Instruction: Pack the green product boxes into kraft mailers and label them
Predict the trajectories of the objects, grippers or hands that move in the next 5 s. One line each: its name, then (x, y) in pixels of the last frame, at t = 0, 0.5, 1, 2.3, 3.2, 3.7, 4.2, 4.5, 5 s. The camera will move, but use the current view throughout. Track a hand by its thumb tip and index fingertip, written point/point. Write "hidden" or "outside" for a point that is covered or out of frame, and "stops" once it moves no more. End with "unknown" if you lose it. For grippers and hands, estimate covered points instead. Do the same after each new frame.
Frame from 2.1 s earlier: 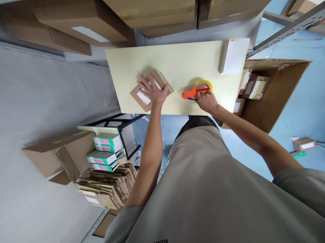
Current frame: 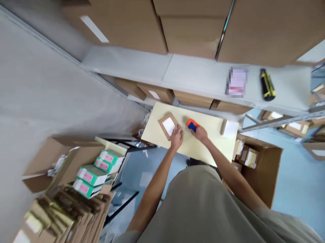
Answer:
kraft mailer box: (169, 126) (169, 126) (169, 126) (171, 123) (192, 132) (199, 138) (200, 134) (197, 134) (197, 133)
orange and blue tape dispenser: (192, 126) (193, 97) (194, 70) hidden hidden hidden (202, 79) stops
left hand: (183, 133)/(186, 129) (189, 108)/(191, 104) (191, 89)/(194, 78) (177, 131)/(176, 128) (182, 135)/(181, 132) (195, 138)/(194, 138) (194, 143)/(189, 134) (189, 141)/(186, 131) (183, 124)/(184, 123)
right hand: (191, 129)/(195, 131) (191, 106)/(196, 106) (189, 80)/(194, 67) (181, 135)/(178, 128) (206, 137)/(203, 135) (209, 138)/(209, 143) unknown

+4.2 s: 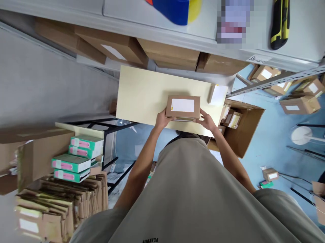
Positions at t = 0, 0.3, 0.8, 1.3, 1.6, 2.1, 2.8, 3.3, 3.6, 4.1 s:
white shipping label: hidden hidden hidden hidden (219, 93) (218, 110) (208, 123) (198, 118) (194, 122) (192, 126)
left hand: (178, 117)/(171, 108) (173, 115)/(167, 104) (161, 96)/(163, 95) (187, 99)/(188, 100) (197, 102)/(200, 93) (206, 110)/(212, 102) (203, 120)/(207, 123) (184, 128)/(188, 127) (182, 132)/(185, 131) (184, 137)/(183, 136)

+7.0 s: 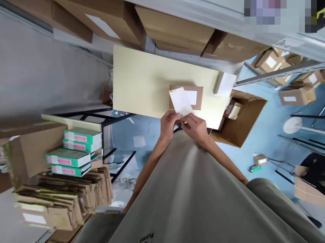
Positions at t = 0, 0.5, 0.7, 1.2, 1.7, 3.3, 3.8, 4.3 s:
white shipping label: (181, 102) (183, 117) (183, 121) (169, 127) (186, 101) (184, 96) stops
left hand: (180, 113)/(176, 116) (178, 125)/(174, 125) (180, 128)/(175, 128) (166, 122)/(162, 116) (175, 100)/(174, 103) (174, 96)/(175, 100) (175, 97)/(175, 99) (169, 89)/(167, 92)
right hand: (181, 120)/(179, 123) (192, 112)/(188, 110) (191, 115)/(187, 115) (183, 132)/(180, 135) (196, 97)/(197, 104) (194, 94)/(194, 92) (173, 111)/(183, 92) (169, 113)/(173, 92)

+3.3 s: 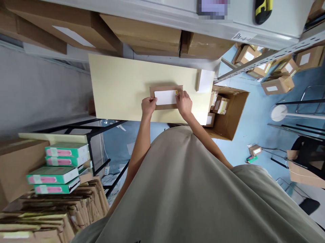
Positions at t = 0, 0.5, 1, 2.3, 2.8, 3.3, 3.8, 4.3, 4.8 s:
kraft mailer box: (166, 97) (167, 97) (167, 98) (167, 98) (163, 99) (213, 116) (217, 133) (228, 122) (229, 105)
white shipping label: (166, 97) (167, 97) (168, 97) (166, 98) (162, 99) (213, 115) (221, 133) hidden hidden
left hand: (156, 98)/(158, 102) (157, 99)/(158, 101) (150, 92)/(150, 95) (160, 103)/(151, 99) unknown
right hand: (174, 94)/(176, 92) (157, 113)/(164, 93) (154, 116)/(154, 94) (177, 112)/(183, 98) (175, 114)/(174, 108) (221, 127)/(216, 124) (219, 144)/(214, 143) (227, 131)/(223, 130) (224, 113)/(219, 113)

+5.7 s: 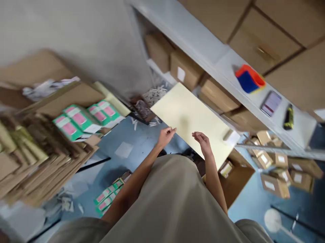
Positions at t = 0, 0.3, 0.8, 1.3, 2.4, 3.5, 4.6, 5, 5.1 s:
green product box: (81, 118) (81, 118) (81, 118) (82, 122) (133, 126) (183, 115) (187, 109) (187, 110) (189, 111)
left hand: (178, 128)/(171, 136) (121, 128)/(120, 140) (85, 137)/(87, 137) (89, 133)/(86, 132) (121, 139)/(122, 135) (170, 107)/(170, 105) (188, 95)/(186, 95) (190, 98)/(186, 97) (190, 98)/(186, 97)
right hand: (197, 133)/(195, 134) (145, 125)/(148, 123) (81, 119)/(86, 117) (76, 113)/(72, 110) (136, 116)/(142, 113) (197, 118)/(197, 119) (188, 120)/(189, 119) (191, 120)/(194, 118) (187, 121)/(193, 117)

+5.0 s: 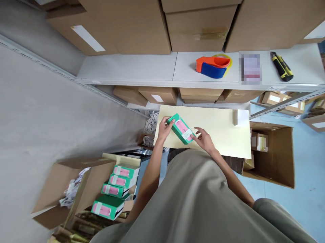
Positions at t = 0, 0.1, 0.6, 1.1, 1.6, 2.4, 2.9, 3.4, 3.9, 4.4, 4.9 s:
green product box: (181, 129) (183, 128) (187, 120) (180, 123) (189, 122) (190, 119) (187, 120) (191, 122) (191, 126) (188, 125) (190, 127)
left hand: (175, 119)/(172, 119) (175, 118)/(173, 119) (185, 131)/(185, 127) (185, 134)/(179, 128) (187, 136)/(181, 130) (190, 136)/(183, 134) (188, 137)/(182, 136) (187, 136)/(183, 138) (189, 142)/(185, 139) (191, 142)/(183, 140) (188, 141)/(185, 137)
right hand: (190, 136)/(192, 129) (188, 140)/(191, 131) (196, 131)/(195, 129) (191, 131)/(193, 126) (189, 131)/(195, 123) (189, 128)/(195, 123) (187, 128)/(193, 123) (191, 127)/(198, 122) (195, 112)/(194, 104) (191, 112)/(195, 110) (190, 113)/(193, 112)

